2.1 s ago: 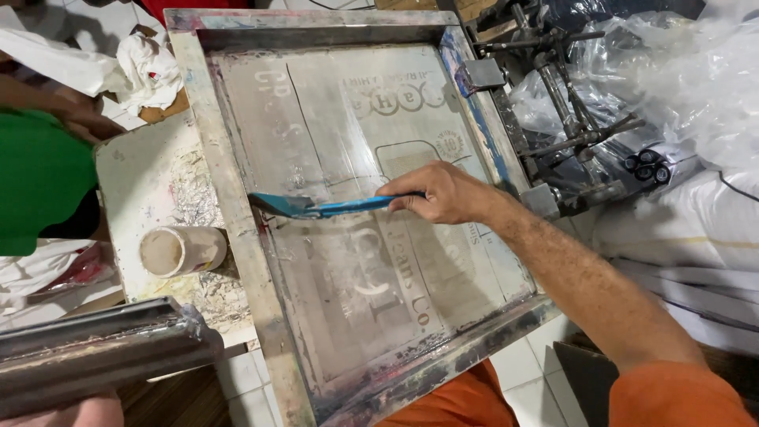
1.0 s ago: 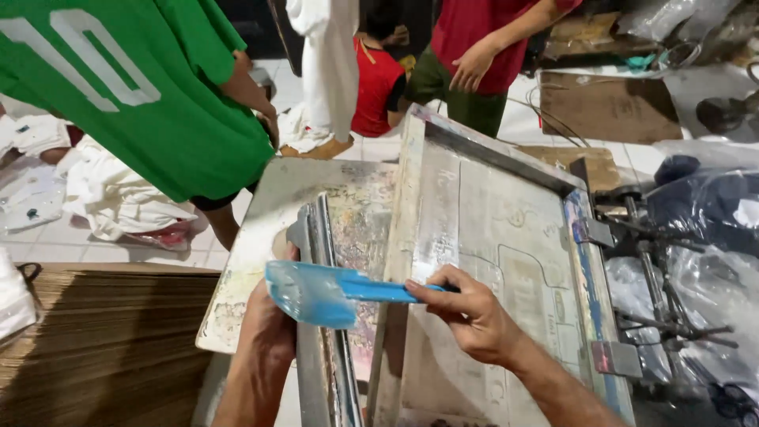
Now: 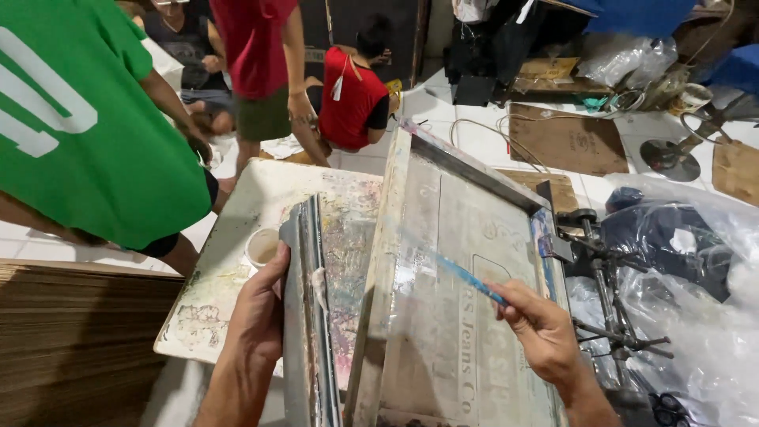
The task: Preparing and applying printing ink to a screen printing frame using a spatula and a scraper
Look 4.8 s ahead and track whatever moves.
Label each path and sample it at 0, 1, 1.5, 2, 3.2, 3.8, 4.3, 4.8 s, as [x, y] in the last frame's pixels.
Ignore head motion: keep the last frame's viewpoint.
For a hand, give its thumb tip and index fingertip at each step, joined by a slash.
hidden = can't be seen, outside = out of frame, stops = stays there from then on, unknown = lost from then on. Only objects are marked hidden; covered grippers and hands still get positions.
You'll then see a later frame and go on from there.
blue plastic spatula: [453, 268] [383, 300] [418, 254] [409, 272] [381, 309] [509, 267] [531, 317] [516, 320]
gray metal squeegee: [308, 318] [317, 335] [322, 321] [338, 324] [331, 291] [264, 282] [209, 329] [161, 371]
left hand: [286, 245]/[302, 251] [306, 263]/[319, 256] [304, 251]/[314, 250] [309, 258]/[320, 255] [268, 244]/[281, 229] [210, 247]/[233, 242] unknown
right hand: [506, 310]/[489, 288] [444, 321]/[429, 332] [484, 320]/[475, 288] [451, 327]/[455, 309] [439, 370]/[421, 380] [537, 343]/[516, 332] [567, 372]/[563, 356] [550, 375]/[545, 358]

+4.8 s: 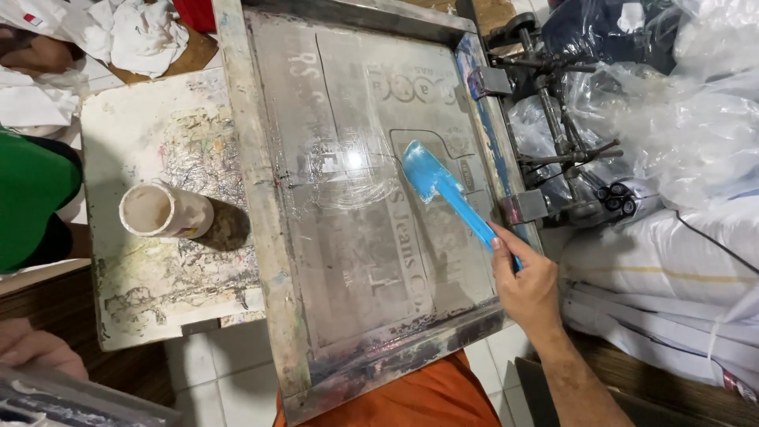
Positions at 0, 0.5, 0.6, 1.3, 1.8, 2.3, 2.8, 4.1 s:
blue plastic spatula: [452, 197] [446, 195] [442, 194] [443, 189] [408, 106] [392, 60] [314, 55] [318, 289]
gray metal squeegee: [77, 403] [79, 399] [83, 397] [85, 388] [21, 345] [14, 349] [25, 352] [174, 295]
left hand: outside outside outside outside outside/[1, 306] outside outside/[3, 282] [40, 266]/[88, 235]
right hand: [495, 245]/[490, 226] [489, 241]/[484, 224] [483, 238]/[479, 223] [497, 219]/[489, 220] [459, 121]/[459, 145] [434, 68]/[440, 79] [366, 69]/[373, 81] [437, 270]/[393, 268]

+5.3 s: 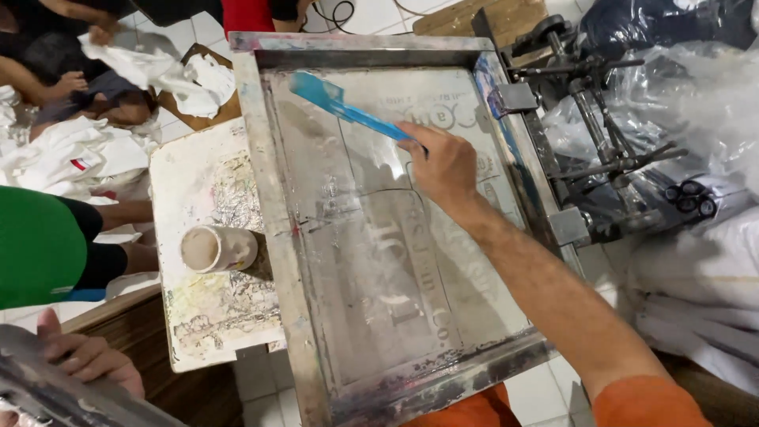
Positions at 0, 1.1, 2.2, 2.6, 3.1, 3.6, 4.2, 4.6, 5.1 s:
blue plastic spatula: [356, 115] [369, 230] [348, 268] [305, 336] [346, 316] [437, 173] [407, 214] [391, 253] [391, 286]
gray metal squeegee: [71, 385] [112, 352] [223, 328] [227, 341] [239, 337] [154, 348] [151, 356] [158, 353] [171, 349]
left hand: [43, 318]/[48, 355] [79, 291]/[90, 257] [155, 284]/[181, 261] [173, 292]/[199, 266] [175, 286]/[199, 266] [109, 316]/[147, 277] [107, 331]/[142, 286] [112, 323]/[147, 285] [116, 311]/[156, 281]
right hand: [411, 142]/[397, 124] [433, 214]/[414, 214] [439, 285]/[412, 265] [405, 302]/[356, 304] [433, 270]/[396, 285] [490, 209]/[480, 187] [477, 243]/[446, 219] [466, 282]/[439, 254] [469, 305]/[439, 281]

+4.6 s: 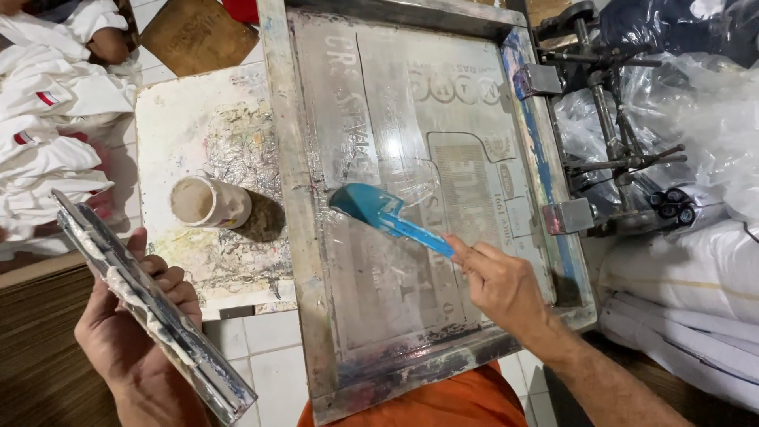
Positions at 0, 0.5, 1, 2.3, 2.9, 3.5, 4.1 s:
blue plastic spatula: [400, 227] [399, 260] [323, 329] [424, 123] [385, 152] [394, 144] [364, 91]
gray metal squeegee: [154, 306] [168, 303] [222, 282] [130, 294] [145, 300] [147, 295] [146, 307]
left hand: [106, 269]/[144, 232] [111, 257]/[154, 229] [165, 240]/[188, 218] [97, 263]/[130, 230] [103, 267]/[133, 236] [113, 262]/[142, 218] [106, 269]/[144, 220]
right hand: [472, 263]/[450, 233] [476, 285]/[448, 259] [418, 305]/[378, 306] [467, 162]/[460, 141] [463, 196]/[427, 163] [464, 178]/[440, 154] [429, 96]/[419, 98]

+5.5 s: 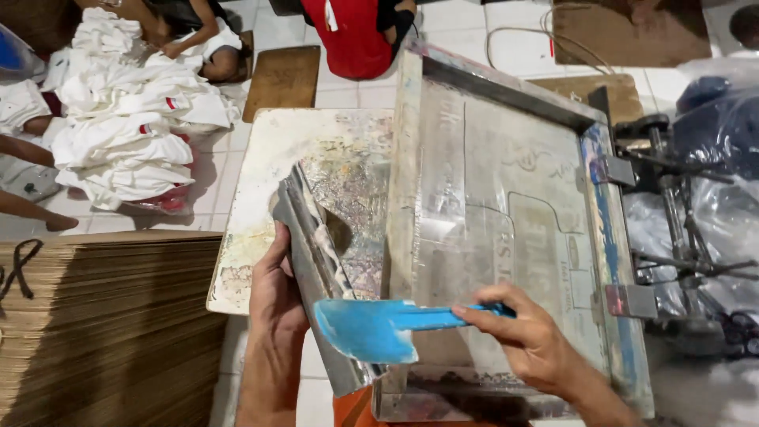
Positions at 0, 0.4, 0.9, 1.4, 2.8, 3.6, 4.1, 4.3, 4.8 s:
blue plastic spatula: [409, 321] [499, 264] [479, 242] [446, 259] [419, 253] [368, 162] [462, 146] [503, 165] [495, 191]
gray metal squeegee: [326, 275] [269, 252] [236, 234] [207, 248] [187, 263] [90, 350] [317, 358] [328, 369] [326, 344]
screen printing frame: [504, 243] [504, 243] [504, 243] [504, 243] [504, 243] [504, 243] [504, 243] [489, 233] [460, 243]
left hand: [283, 221]/[306, 217] [192, 218]/[215, 207] [122, 244]/[138, 274] [143, 266]/[108, 256] [142, 299]/[66, 268] [16, 399]/[0, 393] [304, 296]/[325, 293] [329, 305]/[352, 298] [314, 300]/[340, 295]
right hand: [493, 318]/[460, 306] [568, 289]/[552, 264] [565, 276]/[550, 261] [525, 288]/[506, 274] [499, 279]/[481, 268] [436, 221]/[430, 203] [507, 220]/[521, 214] [540, 240]/[555, 235] [528, 257]/[541, 257]

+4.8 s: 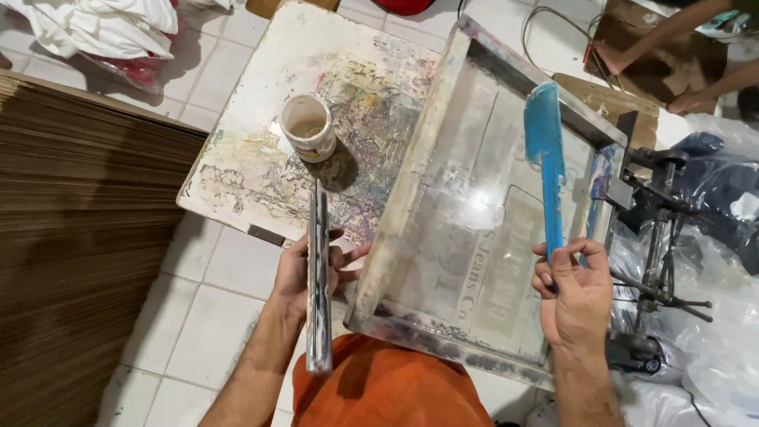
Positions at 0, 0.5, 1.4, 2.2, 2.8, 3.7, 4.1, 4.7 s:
blue plastic spatula: [551, 172] [450, 190] [357, 173] [307, 152] [260, 110] [256, 158] [328, 168] [277, 138]
gray metal squeegee: [319, 275] [322, 267] [197, 87] outside [153, 59] [121, 54] [99, 16] [151, 67]
screen printing frame: [486, 213] [472, 224] [426, 199] stops
left hand: [317, 228]/[346, 230] [295, 227]/[321, 234] [157, 84]/[123, 78] outside [146, 78]/[102, 42] [75, 49]/[66, 29] outside [135, 90]/[91, 49]
right hand: [560, 247]/[572, 250] [481, 236]/[478, 238] [389, 204]/[388, 208] [332, 209]/[324, 192] [284, 180]/[281, 165] [299, 229]/[297, 215] [345, 243]/[348, 229] [302, 213]/[297, 197]

